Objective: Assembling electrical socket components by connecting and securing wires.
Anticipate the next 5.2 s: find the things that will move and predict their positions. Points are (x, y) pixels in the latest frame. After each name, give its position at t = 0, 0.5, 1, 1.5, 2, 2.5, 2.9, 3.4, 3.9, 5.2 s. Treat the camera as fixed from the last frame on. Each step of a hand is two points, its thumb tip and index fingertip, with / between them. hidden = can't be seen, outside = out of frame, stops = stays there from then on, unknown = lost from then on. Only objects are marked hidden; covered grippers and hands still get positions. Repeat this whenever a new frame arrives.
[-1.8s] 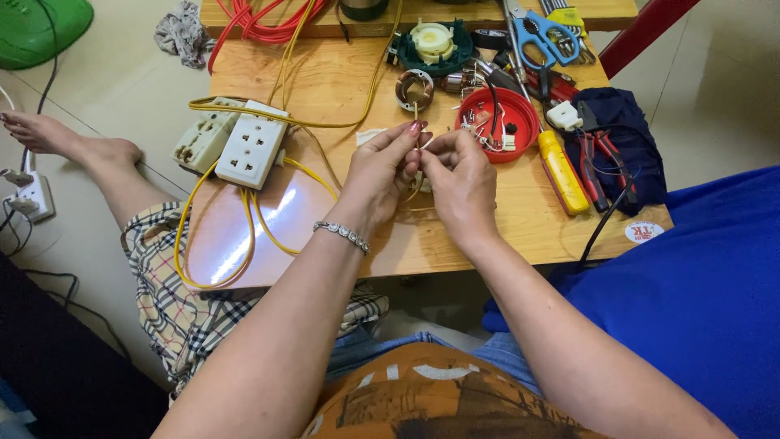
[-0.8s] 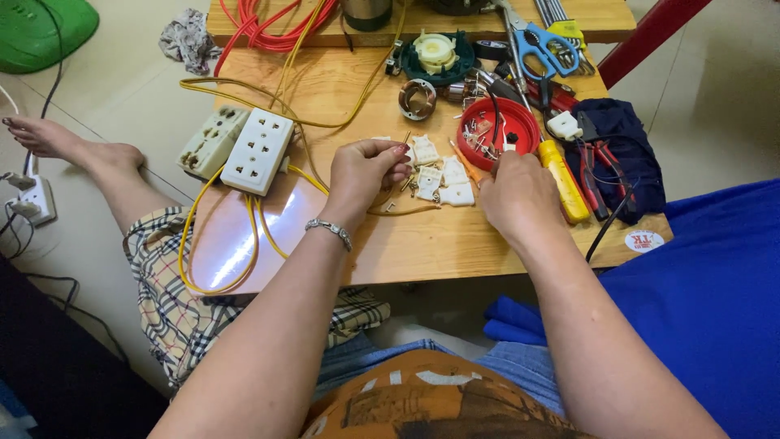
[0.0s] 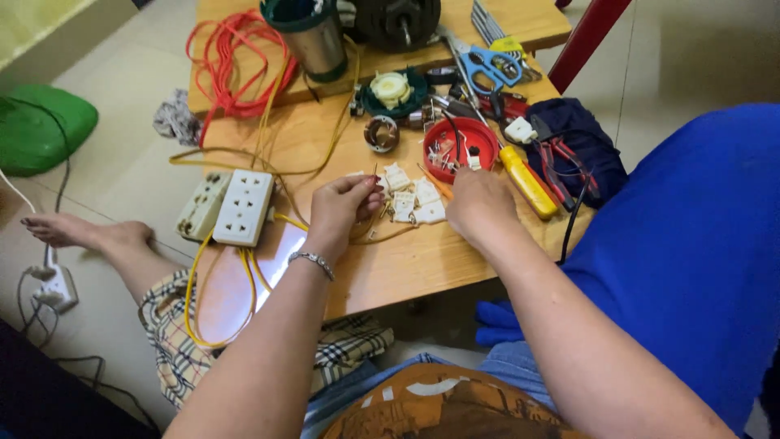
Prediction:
small orange screwdriver: (438, 184) (440, 180) (421, 191) (422, 190) (418, 188) (418, 191) (422, 192) (420, 193) (419, 193) (415, 189)
right hand: (460, 200)/(463, 193) (449, 196)/(457, 188) (437, 206)/(431, 191) (437, 202)/(434, 190) (437, 197)/(431, 190) (438, 197)/(439, 196) (436, 206)/(442, 195) (433, 207)/(437, 195) (434, 207)/(437, 195) (437, 201)/(433, 196)

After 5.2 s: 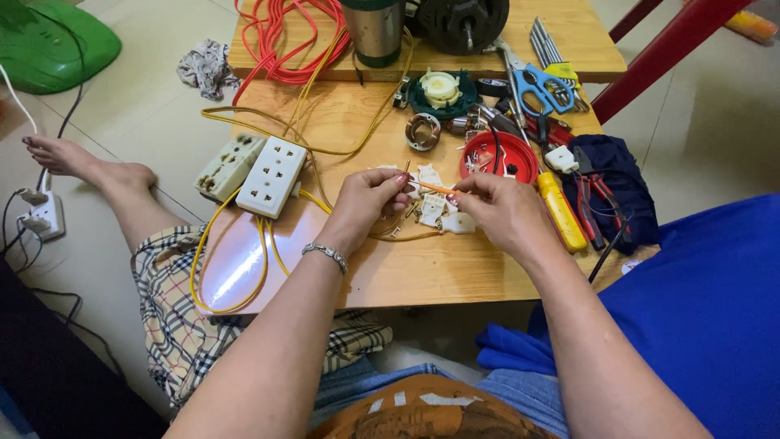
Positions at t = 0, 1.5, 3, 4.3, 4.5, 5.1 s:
right hand: (462, 203)/(458, 198) (451, 206)/(443, 191) (445, 214)/(437, 196) stops

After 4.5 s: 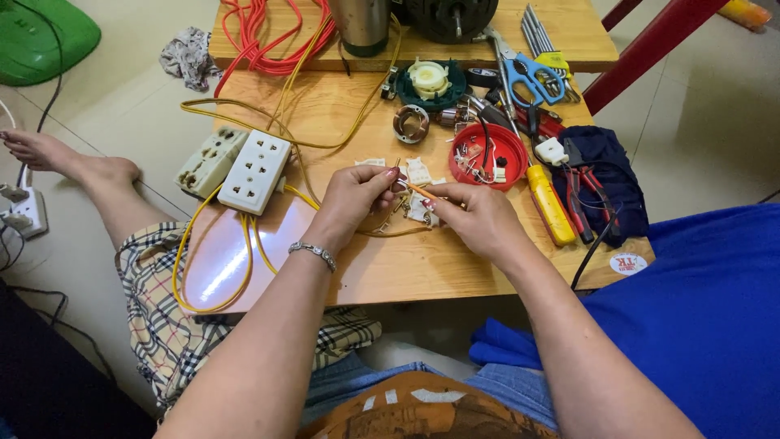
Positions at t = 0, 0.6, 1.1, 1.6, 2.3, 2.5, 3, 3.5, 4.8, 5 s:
yellow electrical wire: (385, 235) (385, 233) (385, 233) (383, 234) (358, 178) (366, 184) (376, 191) (392, 219) (388, 229) (388, 227)
small orange screwdriver: (425, 194) (421, 193) (455, 185) (472, 201) stops
brass plug pin: (397, 165) (401, 165) (389, 156) (356, 143) (307, 124) hidden hidden hidden hidden hidden
left hand: (393, 172)/(396, 173) (394, 174)/(397, 175) (387, 161)/(392, 166) (381, 155)/(382, 153) (311, 124)/(317, 117) (324, 122)/(335, 119) (337, 126)/(349, 125) (388, 151)/(389, 145) (387, 156)/(393, 170) (397, 167)/(393, 181)
right hand: (434, 208)/(427, 191) (436, 204)/(428, 194) (460, 199)/(455, 175) (452, 192)/(452, 179) (414, 208)/(413, 199) (432, 190)/(429, 181) (419, 189)/(418, 176) (409, 182)/(407, 183) (405, 194)/(395, 193) (405, 193)/(393, 192)

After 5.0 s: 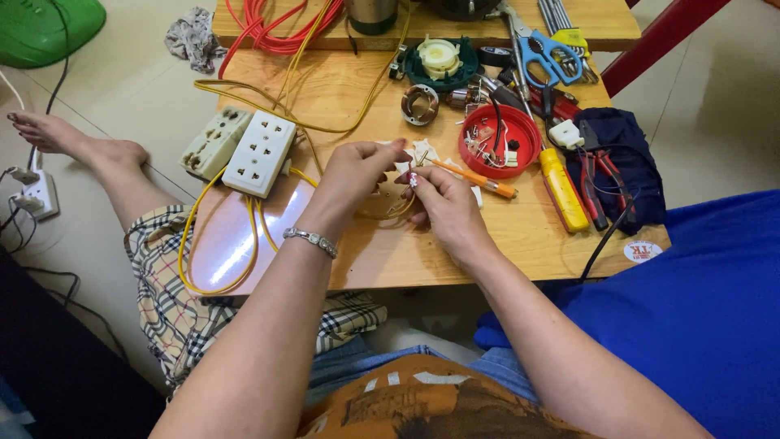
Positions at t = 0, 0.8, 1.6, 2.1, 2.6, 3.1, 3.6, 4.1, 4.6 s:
yellow electrical wire: (396, 213) (403, 209) (398, 206) (388, 203) (395, 194) (403, 193) (416, 190) stops
left hand: (405, 151)/(401, 166) (406, 148)/(411, 161) (412, 156)/(409, 155) (376, 141)/(379, 148) (380, 155)/(380, 150) (396, 158)/(396, 146) (408, 179)/(400, 173) stops
right hand: (414, 179)/(401, 178) (413, 177)/(402, 177) (405, 184)/(403, 178) (416, 181)/(414, 173) (437, 174)/(436, 168) (448, 171)/(444, 168) (447, 174)/(442, 170) (443, 173)/(439, 168) (439, 176)/(436, 169)

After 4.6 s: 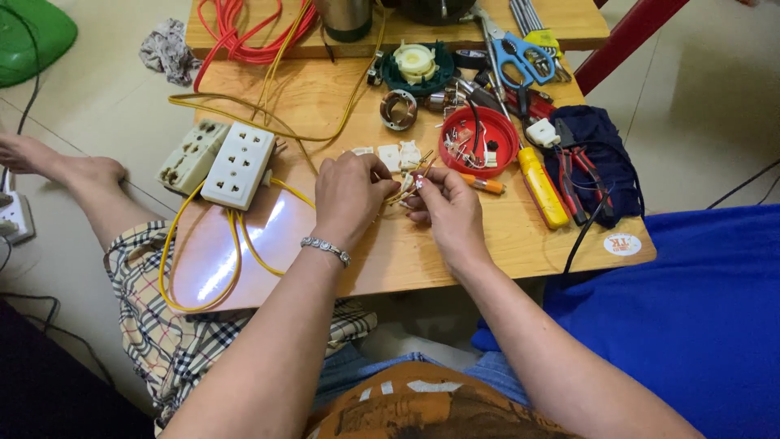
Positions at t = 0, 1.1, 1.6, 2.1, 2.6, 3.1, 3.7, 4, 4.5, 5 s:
yellow electrical wire: (400, 196) (388, 201) (391, 205) (390, 208) (389, 214) stops
brass plug pin: (397, 184) (382, 142) (391, 144) (376, 138) (382, 147) (389, 155) (390, 159) stops
left hand: (394, 186)/(385, 181) (377, 140)/(376, 140) (382, 142)/(367, 139) (369, 136)/(365, 135) (374, 136)/(380, 140) (383, 145)/(385, 143) (385, 144)/(387, 140) (388, 145)/(389, 143) (396, 144)/(392, 140) (387, 147)/(387, 144)
right hand: (422, 181)/(419, 174) (421, 179)/(423, 168) (411, 176)/(411, 173) (409, 176)/(407, 171) (400, 184)/(397, 180) (403, 188)/(396, 186) (400, 188)/(393, 187) (402, 188)/(394, 188) (402, 186)/(396, 182) (409, 178)/(403, 180)

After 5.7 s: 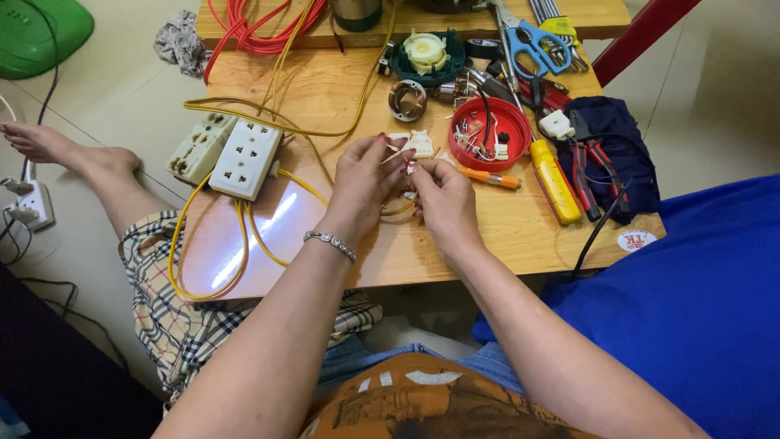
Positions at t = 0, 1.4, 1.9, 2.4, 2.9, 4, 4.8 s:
left hand: (381, 132)/(383, 136) (392, 140)/(395, 153) (407, 151)/(396, 158) (403, 150)/(401, 160) (405, 150)/(402, 154) (413, 154)/(393, 164) (404, 145)/(404, 152)

